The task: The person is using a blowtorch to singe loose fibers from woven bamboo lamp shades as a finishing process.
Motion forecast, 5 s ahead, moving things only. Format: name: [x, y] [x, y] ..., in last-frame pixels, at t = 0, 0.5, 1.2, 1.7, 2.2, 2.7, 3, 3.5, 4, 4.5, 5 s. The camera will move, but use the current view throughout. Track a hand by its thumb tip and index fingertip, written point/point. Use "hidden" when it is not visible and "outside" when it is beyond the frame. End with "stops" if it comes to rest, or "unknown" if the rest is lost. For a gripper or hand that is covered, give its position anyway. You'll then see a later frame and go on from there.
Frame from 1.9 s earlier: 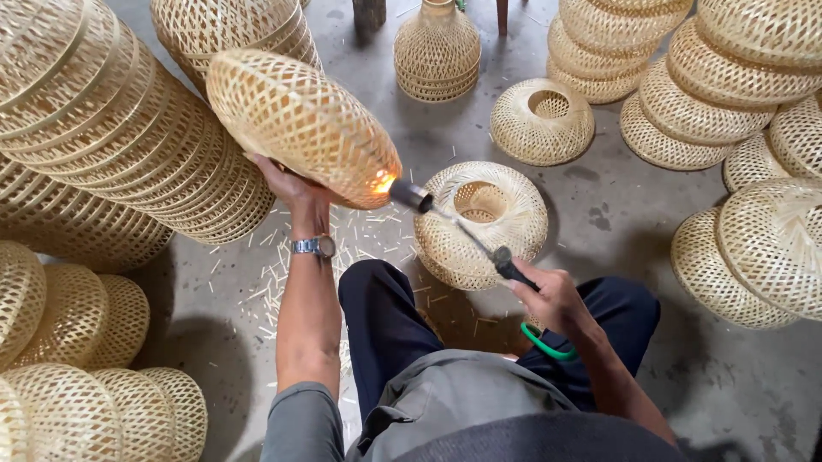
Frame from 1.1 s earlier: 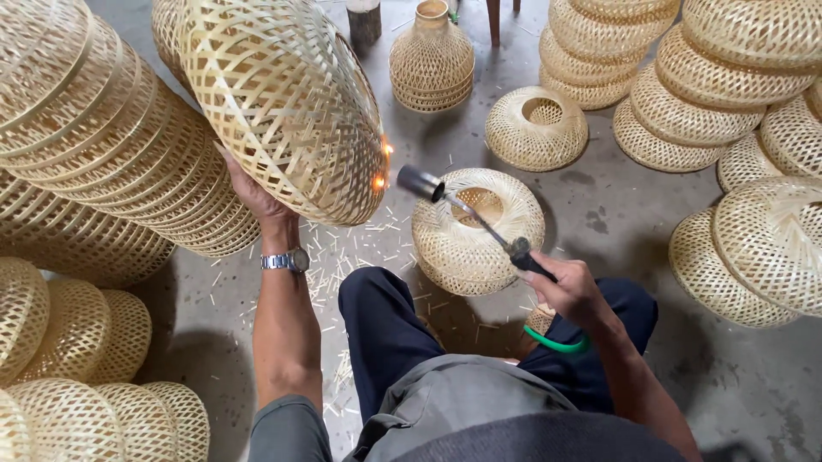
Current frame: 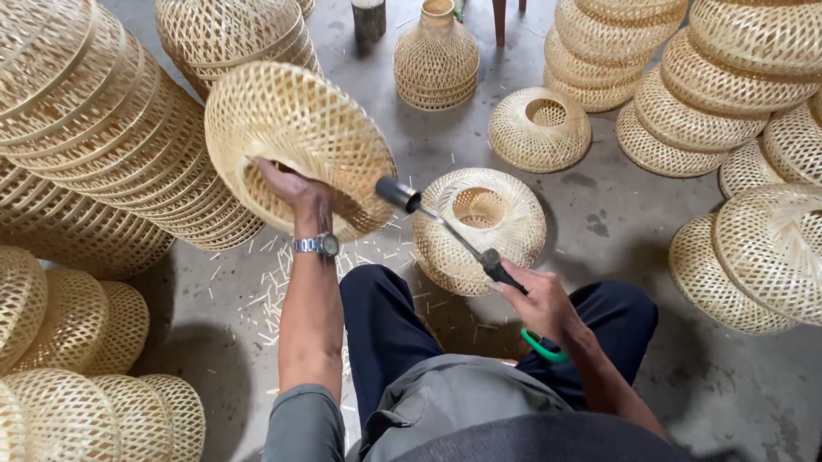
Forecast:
round woven bamboo lamp shade: [301, 148] [294, 123] [312, 154] [297, 110] [301, 111] [310, 116] [306, 118] [296, 119] [297, 142] [298, 169] [315, 149]
left hand: [262, 155]/[261, 145] [260, 166]/[268, 140] [266, 156]/[287, 132] [215, 155]/[259, 133] [245, 133]/[262, 117] [236, 141]/[266, 119] [229, 146]/[263, 124] [248, 161]/[262, 139] [266, 158]/[268, 141] [284, 152]/[284, 143] [269, 146]/[279, 134]
right hand: [497, 288]/[502, 258] [504, 294]/[504, 265] [494, 283]/[500, 254] [517, 290]/[515, 260] [522, 282]/[519, 255] [523, 281]/[515, 257] [519, 287]/[514, 261] [502, 295]/[499, 263] [505, 282]/[508, 254] [491, 278]/[495, 247] [513, 284]/[511, 257]

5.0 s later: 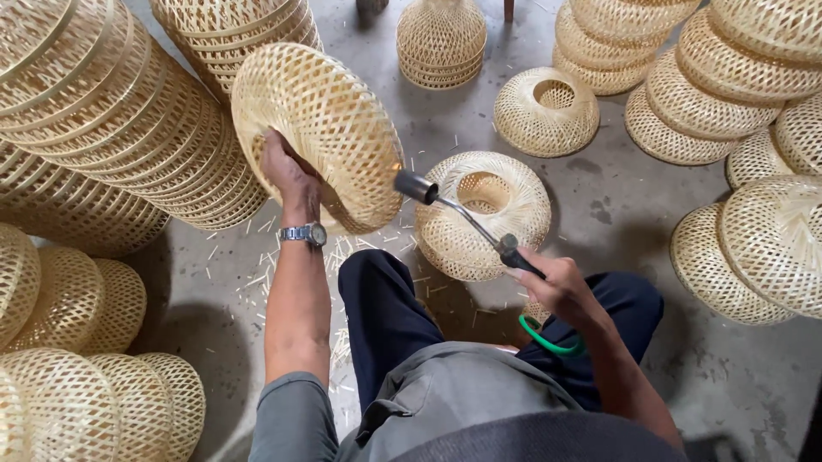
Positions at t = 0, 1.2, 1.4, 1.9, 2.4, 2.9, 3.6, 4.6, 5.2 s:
round woven bamboo lamp shade: [319, 135] [290, 103] [314, 127] [299, 131] [305, 118] [296, 113] [296, 127] [297, 146] [296, 134]
blowtorch with green hose: [479, 227] [482, 238] [479, 234] [473, 240] [485, 232] [481, 240] [461, 231] [458, 235] [460, 241]
left hand: [272, 131]/[282, 119] [231, 145]/[241, 105] [245, 135]/[267, 118] [245, 147]/[264, 131] [238, 137]/[257, 113] [223, 145]/[255, 115] [236, 147]/[251, 116] [256, 147]/[269, 131] [254, 146]/[274, 140]
right hand: [517, 276]/[515, 249] [526, 288]/[518, 262] [516, 286]/[510, 263] [510, 288]/[509, 257] [524, 277]/[519, 249] [524, 285]/[518, 257] [494, 280]/[497, 250] [499, 279]/[498, 245] [504, 286]/[506, 255]

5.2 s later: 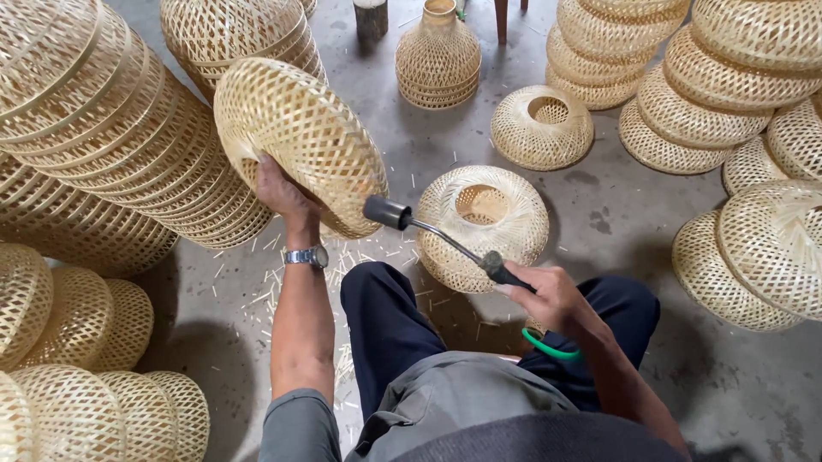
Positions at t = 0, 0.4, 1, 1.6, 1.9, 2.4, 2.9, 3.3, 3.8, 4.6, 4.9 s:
round woven bamboo lamp shade: [302, 145] [315, 130] [313, 107] [335, 138] [324, 142] [319, 136] [333, 132] [335, 135] [356, 196] [337, 208] [330, 193]
blowtorch with green hose: [462, 248] [490, 228] [502, 223] [491, 231] [508, 226] [509, 219] [478, 181] [552, 184] [569, 183] [576, 169] [572, 171]
left hand: [261, 157]/[280, 151] [247, 149]/[274, 128] [247, 144]/[273, 119] [303, 153]/[319, 159] [348, 174]/[338, 171] [379, 198]/[363, 187] [399, 215]/[388, 211] [378, 216]/[363, 203] [274, 201]/[302, 192] [288, 251]/[312, 239] [281, 267]/[305, 253]
right hand: [507, 292]/[508, 261] [532, 280]/[530, 249] [542, 277]/[539, 245] [529, 287]/[533, 254] [551, 289]/[546, 264] [555, 275]/[547, 255] [521, 233]/[525, 198] [592, 247]/[605, 213] [627, 233]/[623, 233] [642, 213]/[632, 188] [641, 219]/[627, 188]

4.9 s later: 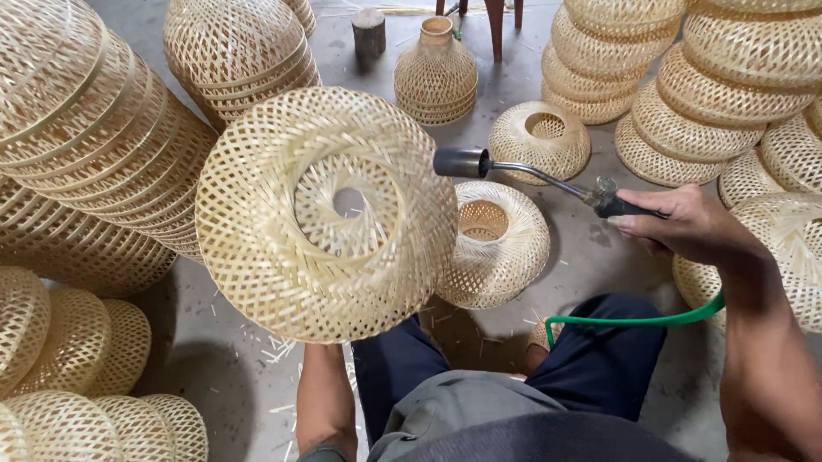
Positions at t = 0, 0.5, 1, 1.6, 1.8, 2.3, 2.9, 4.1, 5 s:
round woven bamboo lamp shade: [326, 214] [323, 214] [322, 214] [299, 179] [301, 174] [297, 176] [311, 174] [344, 177] [326, 169]
blowtorch with green hose: [560, 185] [539, 191] [527, 203] [529, 211] [520, 223] [507, 208] [505, 136] [505, 141] [515, 176]
left hand: [279, 289]/[303, 274] [268, 298]/[293, 282] [264, 304]/[289, 286] [263, 310]/[288, 290] [261, 308]/[285, 288] [256, 302]/[281, 281] [264, 220]/[290, 199] [271, 196]/[295, 185] [269, 215]/[290, 191]
right hand: [628, 229]/[613, 199] [602, 239]/[591, 205] [598, 247]/[584, 214] [581, 250]/[571, 224] [580, 259]/[571, 232] [565, 241]/[553, 213] [557, 174]/[548, 139] [572, 177]/[552, 149] [568, 211]/[553, 182]

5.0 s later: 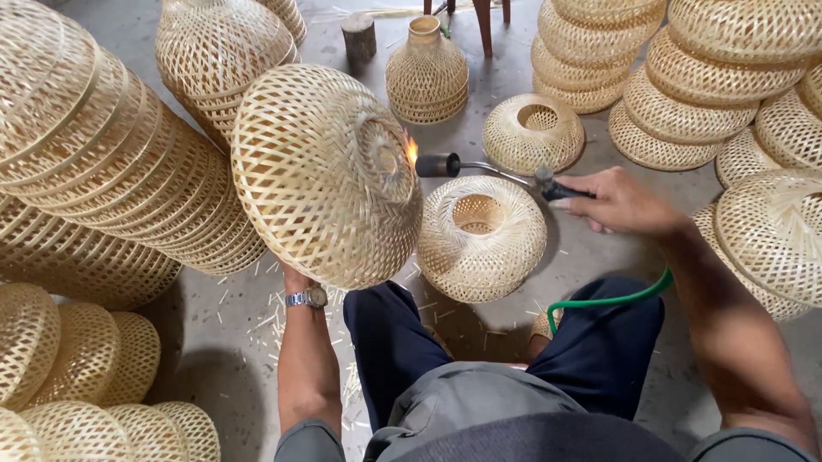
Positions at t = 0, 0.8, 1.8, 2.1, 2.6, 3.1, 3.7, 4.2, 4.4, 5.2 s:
round woven bamboo lamp shade: [327, 176] [338, 188] [334, 192] [318, 181] [307, 167] [307, 170] [302, 170] [293, 171] [297, 178] [271, 172]
blowtorch with green hose: [511, 177] [485, 177] [470, 189] [492, 205] [480, 204] [471, 234] [485, 250] [483, 236] [488, 213] [537, 180]
left hand: [272, 221]/[293, 198] [274, 213]/[292, 195] [278, 212]/[281, 190] [259, 209]/[268, 184] [256, 203]/[252, 177] [250, 215]/[258, 189] [256, 226]/[272, 197] [255, 226]/[272, 198] [253, 224]/[272, 196] [247, 245]/[270, 215]
right hand: [564, 210]/[549, 182] [535, 209]/[524, 177] [527, 214]/[510, 184] [545, 241]/[534, 210] [529, 243]/[518, 210] [528, 271]/[515, 240] [540, 292]/[537, 270] [536, 278]/[534, 244] [534, 256]/[528, 221] [595, 216]/[577, 196]

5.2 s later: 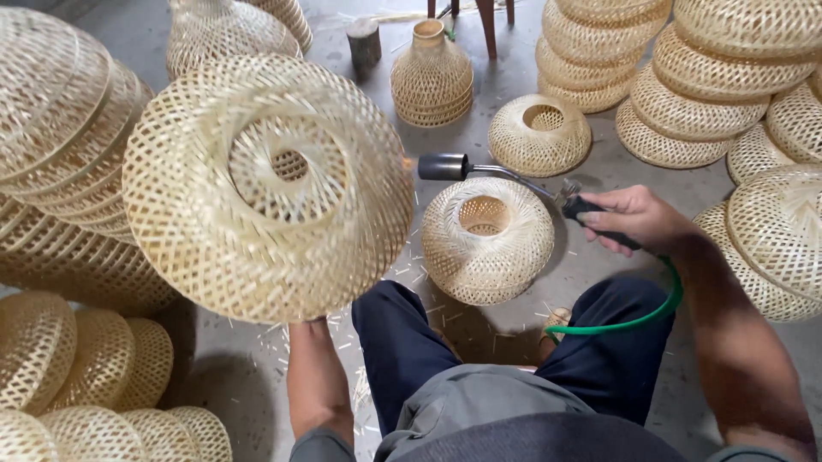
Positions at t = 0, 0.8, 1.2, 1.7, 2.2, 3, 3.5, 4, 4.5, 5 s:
round woven bamboo lamp shade: [270, 187] [349, 221] [349, 210] [349, 210] [351, 222] [327, 177] [338, 192] [330, 189] [343, 202] [344, 198]
blowtorch with green hose: [533, 186] [562, 120] [551, 138] [555, 129] [550, 117] [528, 161] [507, 152] [508, 186] [495, 147] [472, 158]
left hand: [248, 260]/[270, 230] [244, 240]/[266, 212] [251, 249]/[271, 222] [249, 258]/[269, 232] [263, 261]/[280, 239] [295, 228]/[306, 209] [301, 230]/[310, 212] [295, 232]/[308, 212] [290, 233]/[307, 212] [283, 226]/[303, 209]
right hand: [592, 220]/[574, 201] [637, 145]/[611, 128] [621, 161]/[593, 139] [624, 154]/[600, 138] [621, 137]/[596, 122] [584, 182]/[563, 170] [562, 173]/[547, 170] [564, 198]/[542, 180] [555, 168]/[537, 156] [534, 178]/[517, 156]

